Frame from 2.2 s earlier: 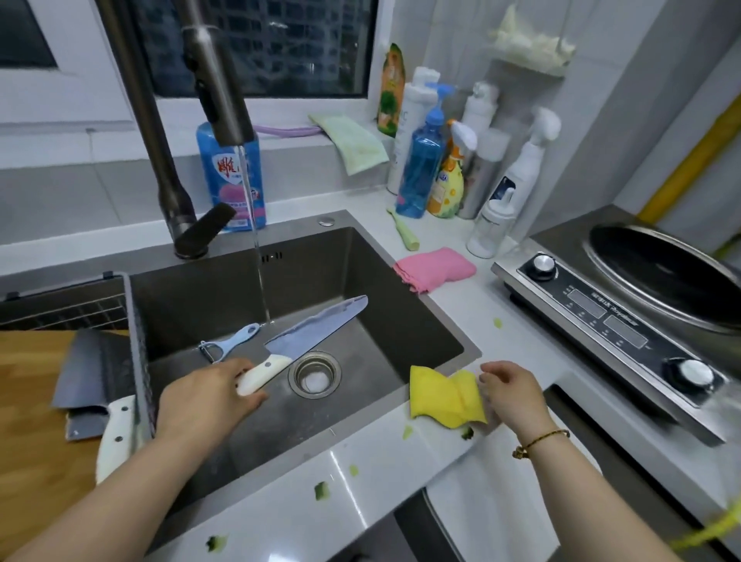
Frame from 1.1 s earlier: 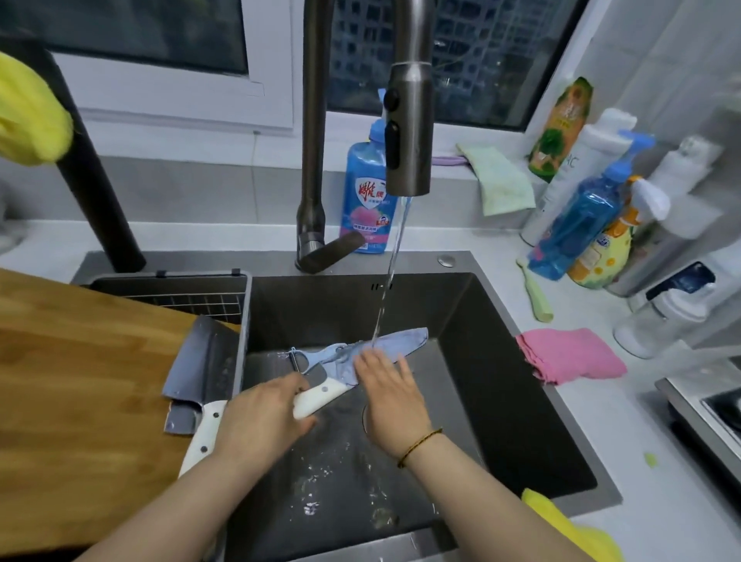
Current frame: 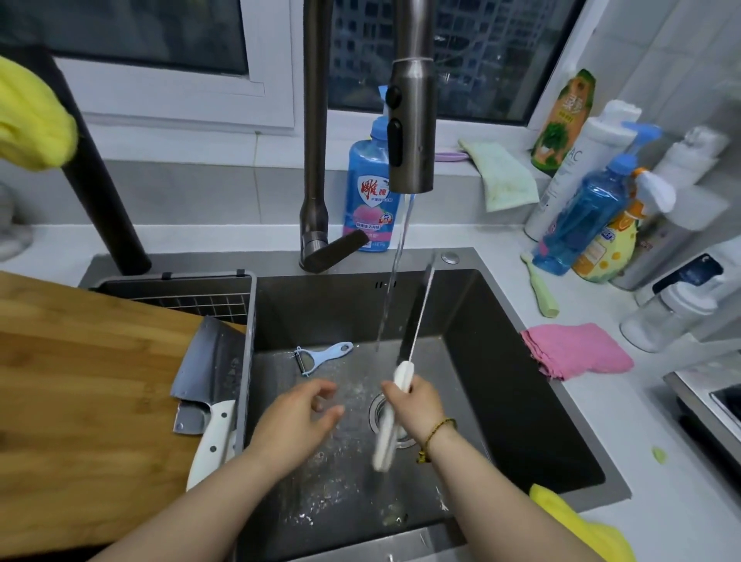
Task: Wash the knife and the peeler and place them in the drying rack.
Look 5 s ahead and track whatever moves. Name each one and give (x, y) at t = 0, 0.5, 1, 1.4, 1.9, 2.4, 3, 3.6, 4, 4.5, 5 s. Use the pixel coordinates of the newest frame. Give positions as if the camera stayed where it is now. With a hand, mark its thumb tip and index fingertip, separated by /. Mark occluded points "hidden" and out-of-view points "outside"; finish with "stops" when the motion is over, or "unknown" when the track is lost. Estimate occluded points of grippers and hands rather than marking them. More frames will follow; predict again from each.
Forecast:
white-handled pointed chef's knife: (408, 353) (365, 351) (375, 363) (376, 359) (368, 352) (312, 337) (192, 363) (242, 382) (243, 387) (239, 394) (240, 402)
left hand: (343, 400)/(340, 378) (381, 402)/(393, 343) (345, 379)/(345, 315) (334, 371)/(331, 310) (347, 373)/(341, 342) (349, 444)/(349, 442) (181, 493)/(161, 515) (235, 478)/(213, 491) (229, 467)/(203, 451) (225, 467)/(209, 456) (223, 463)/(203, 447)
right hand: (380, 380)/(390, 396) (412, 394)/(420, 376) (419, 395)/(427, 378) (417, 392)/(423, 386) (395, 403)/(406, 393) (316, 375)/(297, 401) (240, 390)/(226, 398) (248, 390)/(239, 383) (250, 394)/(238, 389) (289, 390)/(274, 388) (282, 402)/(274, 398)

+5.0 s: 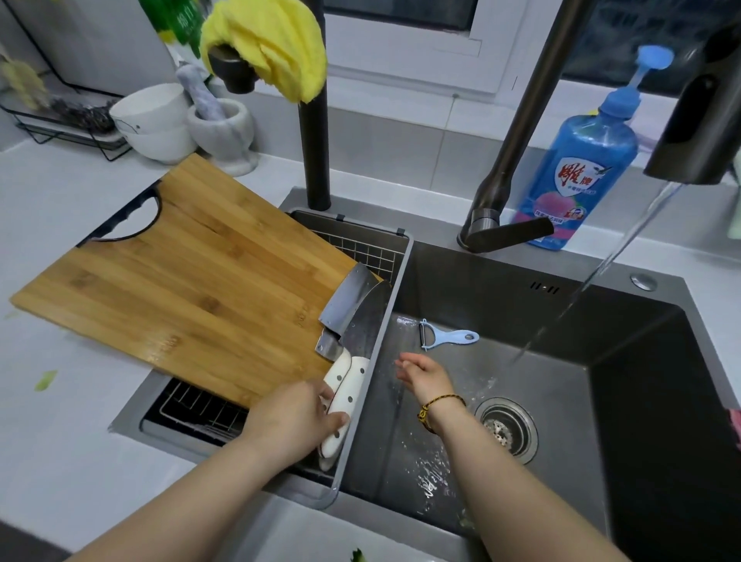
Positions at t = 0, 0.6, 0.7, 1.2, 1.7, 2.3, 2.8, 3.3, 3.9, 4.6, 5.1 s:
white-handled pointed chef's knife: (359, 350) (356, 321) stops
light blue peeler: (447, 336) (447, 336) (447, 336) (423, 345) (418, 371) (535, 428) (576, 484) (561, 468) (524, 407) (524, 360) (515, 356)
yellow and green sponge: outside outside outside outside outside outside outside outside outside (616, 336) (612, 334)
left hand: (350, 396)/(336, 375) (415, 320)/(405, 271) (417, 321)/(410, 273) (405, 333)/(397, 315) (409, 323)/(400, 306) (506, 448)/(519, 470) (548, 496)/(562, 526) (537, 485)/(549, 507) (516, 434)/(537, 456) (522, 367)/(538, 376) (515, 360)/(533, 369)
right hand: (404, 366)/(396, 360) (432, 358)/(436, 347) (440, 350)/(444, 332) (439, 346)/(438, 341) (416, 381)/(411, 379) (566, 463)/(557, 453) outside outside (519, 449)/(555, 438) (535, 343)/(536, 339) (530, 340)/(530, 341)

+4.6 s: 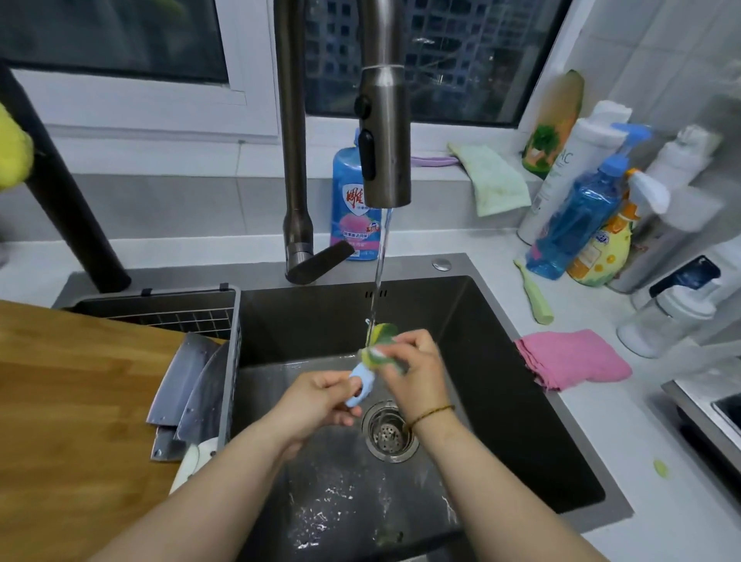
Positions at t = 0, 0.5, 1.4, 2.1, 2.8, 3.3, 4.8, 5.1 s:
light blue peeler: (364, 372) (357, 371) (352, 357) (333, 389) (338, 386) (343, 379) (328, 370) (344, 360)
yellow and green sponge: (380, 345) (380, 348) (377, 371) (352, 363) (358, 367) (409, 349) (391, 364) (390, 364)
left hand: (361, 380)/(374, 384) (355, 376)/(370, 378) (347, 367)/(354, 373) (330, 399)/(343, 385) (337, 394)/(350, 382) (315, 382)/(324, 387) (303, 368)/(310, 360) (333, 368)/(333, 357)
right hand: (367, 353)/(368, 348) (361, 353)/(363, 352) (362, 373)/(366, 367) (344, 384)/(341, 379) (344, 385)/(344, 384) (400, 345)/(402, 337) (378, 362)/(378, 352) (385, 362)/(382, 348)

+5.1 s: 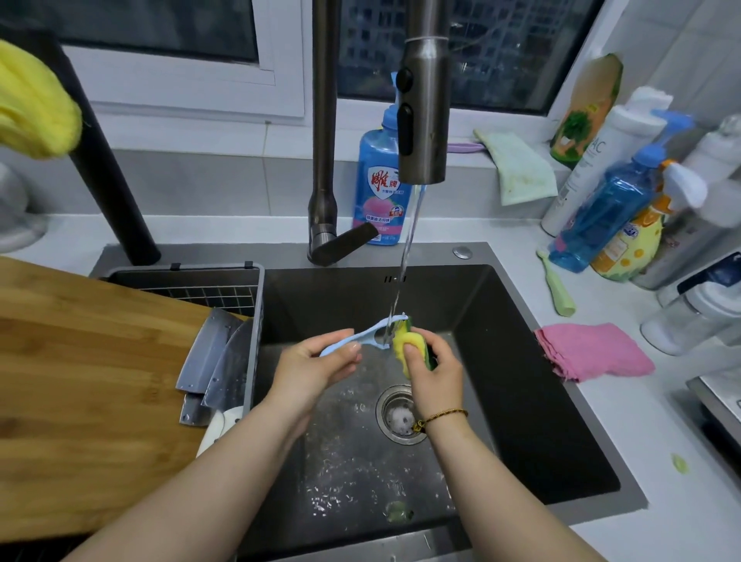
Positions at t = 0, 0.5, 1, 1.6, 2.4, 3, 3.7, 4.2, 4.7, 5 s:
light blue peeler: (366, 337) (357, 355) (354, 362) (371, 363) (327, 398) (167, 501) (354, 351) (382, 319) (375, 332) (376, 332)
yellow and green sponge: (409, 345) (434, 348) (383, 336) (411, 328) (502, 539) outside stops
left hand: (355, 345)/(356, 333) (350, 363)/(344, 342) (356, 366)/(355, 349) (360, 377)/(357, 360) (317, 410)/(330, 383) (180, 473)/(176, 468) (338, 368)/(345, 336) (351, 340)/(354, 334) (349, 340)/(354, 320) (352, 354)/(355, 346)
right hand: (405, 342)/(403, 329) (431, 346)/(428, 334) (373, 360)/(366, 347) (407, 346)/(399, 337) (524, 483)/(513, 476) (356, 456)/(350, 436) (345, 338)/(338, 349) (366, 315)/(365, 321) (351, 331)/(353, 336) (367, 328)/(356, 324)

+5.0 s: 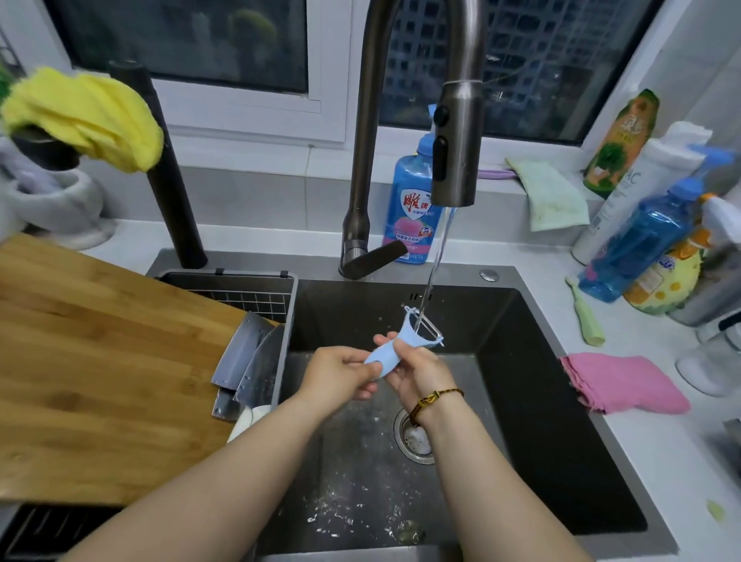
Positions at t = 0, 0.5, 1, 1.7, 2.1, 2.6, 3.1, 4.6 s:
light blue peeler: (401, 344) (364, 348) (153, 408) (172, 505) (175, 503) (203, 460) stops
yellow and green sponge: outside outside outside outside outside outside outside (412, 349)
left hand: (377, 364)/(379, 357) (333, 361)/(339, 345) (102, 409)/(118, 383) (183, 471)/(208, 452) (185, 476)/(218, 438) (284, 429)/(297, 379) (334, 450)/(330, 389) (403, 344)/(392, 315)
right hand: (392, 341)/(382, 336) (380, 342)/(361, 353) (253, 427)/(268, 382) (261, 437)/(249, 404) (249, 434)/(252, 401) (403, 506)/(420, 445) outside/(494, 506) (409, 355)/(433, 325)

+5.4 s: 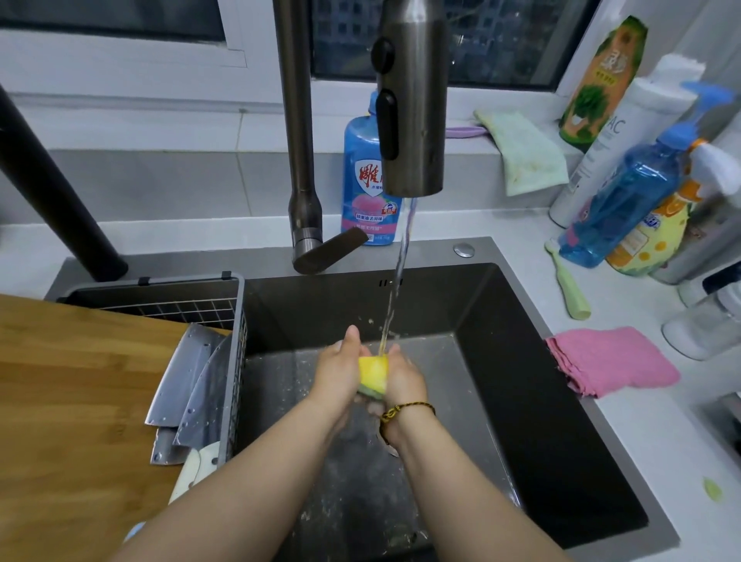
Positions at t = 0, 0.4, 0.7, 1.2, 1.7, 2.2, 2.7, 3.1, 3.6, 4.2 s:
yellow and green sponge: (372, 375) (382, 372) (376, 372) (366, 381) (386, 359) (388, 366) (383, 356) (378, 367) (364, 370) (378, 352)
left hand: (354, 325)/(370, 352) (381, 337)/(378, 315) (377, 341)/(379, 339) (367, 313)/(370, 344) (382, 351)/(368, 319) (376, 349)/(381, 346) (354, 302)/(383, 335) (371, 339)/(373, 322) (355, 305)/(370, 341) (388, 330)/(377, 304)
right hand: (388, 341)/(369, 357) (389, 345)/(397, 325) (373, 357)/(381, 336) (380, 333)/(363, 350) (402, 330)/(405, 326) (363, 348)/(378, 346) (405, 325)/(387, 347) (366, 355)/(373, 326) (374, 314)/(362, 346) (377, 332)/(378, 328)

